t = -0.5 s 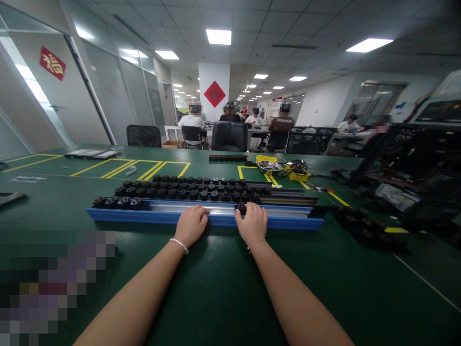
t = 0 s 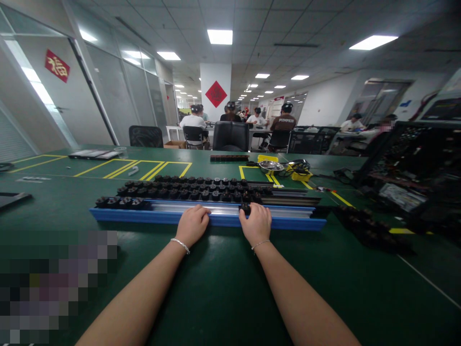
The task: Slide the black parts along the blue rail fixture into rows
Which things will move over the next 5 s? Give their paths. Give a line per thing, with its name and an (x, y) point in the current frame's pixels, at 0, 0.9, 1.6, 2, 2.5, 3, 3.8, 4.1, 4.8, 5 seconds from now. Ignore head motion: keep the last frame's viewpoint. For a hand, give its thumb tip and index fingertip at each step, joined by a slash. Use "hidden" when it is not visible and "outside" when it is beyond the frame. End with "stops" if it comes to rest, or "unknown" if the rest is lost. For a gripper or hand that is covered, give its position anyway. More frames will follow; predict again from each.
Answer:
black plastic part: (246, 208) (251, 209) (254, 209) (256, 209) (256, 208) (259, 209) (260, 210) (262, 210) stops
right hand: (244, 210)/(247, 206) (248, 210)/(252, 206) (252, 210)/(256, 207) (253, 210)/(257, 207) (254, 210)/(257, 208) (256, 210)/(259, 209) (257, 210)/(260, 210) (258, 211)/(260, 207) stops

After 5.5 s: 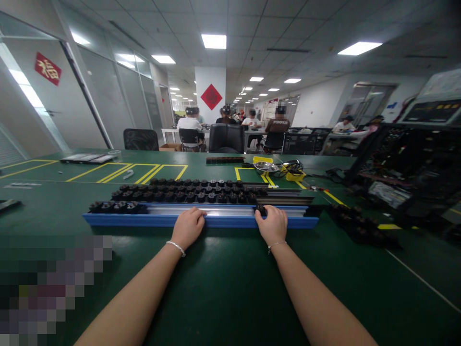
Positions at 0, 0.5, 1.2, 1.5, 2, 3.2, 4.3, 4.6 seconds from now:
black plastic part: (262, 210) (267, 211) (273, 211) (275, 211) (279, 211) (285, 211) (292, 211) (295, 211)
right hand: (259, 211)/(261, 209) (264, 211)/(267, 209) (270, 211)/(272, 210) (271, 210)/(275, 209) (275, 211)/(278, 209) (282, 211)/(283, 209) (289, 211)/(290, 210) (291, 212)/(293, 210)

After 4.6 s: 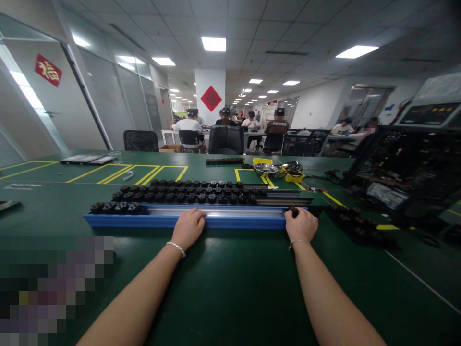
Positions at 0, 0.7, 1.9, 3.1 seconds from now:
black plastic part: (295, 211) (301, 212) (309, 212) (312, 214)
right hand: (291, 213)/(293, 211) (297, 213)/(299, 210) (304, 213)/(307, 209) (304, 213)/(309, 212)

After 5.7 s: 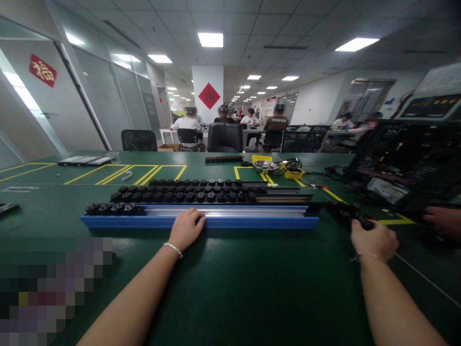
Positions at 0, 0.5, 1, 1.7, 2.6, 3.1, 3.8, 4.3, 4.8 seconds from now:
left hand: (204, 217)/(204, 218) (204, 218)/(204, 218) (177, 207)/(177, 201) (148, 210)/(142, 208) (146, 210)/(145, 206) (146, 210)/(136, 204) (147, 208)/(137, 205) stops

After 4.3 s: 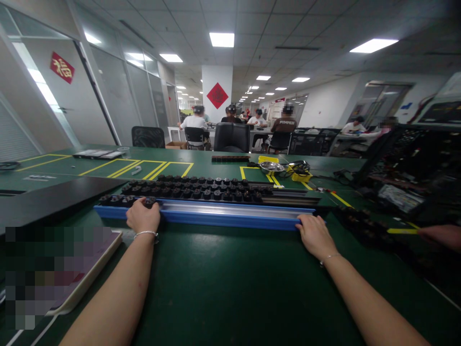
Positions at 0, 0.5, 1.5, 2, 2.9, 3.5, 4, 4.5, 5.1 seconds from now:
black plastic part: (149, 203) (151, 203) (159, 203) (163, 203) (167, 204) (170, 204) (171, 204) (175, 204) (178, 203)
left hand: (157, 202)/(146, 198) (159, 202)/(148, 199) (165, 203)/(155, 199) (168, 204)/(159, 200) (171, 204)/(164, 200) (174, 204)/(168, 200) (176, 204)/(169, 200) (180, 205)/(173, 200) (183, 204)/(176, 200)

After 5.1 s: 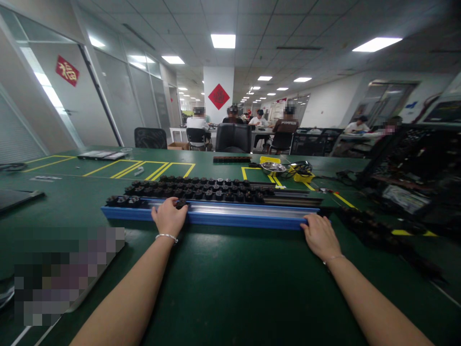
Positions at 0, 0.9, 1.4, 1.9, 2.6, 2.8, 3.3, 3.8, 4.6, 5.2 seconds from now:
black plastic part: (180, 204) (183, 205) (186, 205) (187, 204) (192, 204) (194, 204) (198, 206) (201, 206) (206, 206) (212, 206)
left hand: (185, 205)/(178, 200) (188, 206)/(181, 201) (190, 205)/(182, 200) (191, 206)/(183, 200) (195, 206)/(188, 202) (197, 207)/(189, 202) (200, 207)/(193, 203) (203, 208)/(196, 203) (208, 208)/(201, 202) (211, 209)/(206, 204)
right hand: (303, 224)/(302, 220) (303, 224)/(303, 221) (303, 224)/(302, 220) (303, 224)/(302, 220) (303, 224)/(302, 221) (303, 224)/(302, 221) (303, 224)/(302, 220) (299, 222)/(298, 214) (231, 217)/(229, 206) (215, 212)/(216, 204)

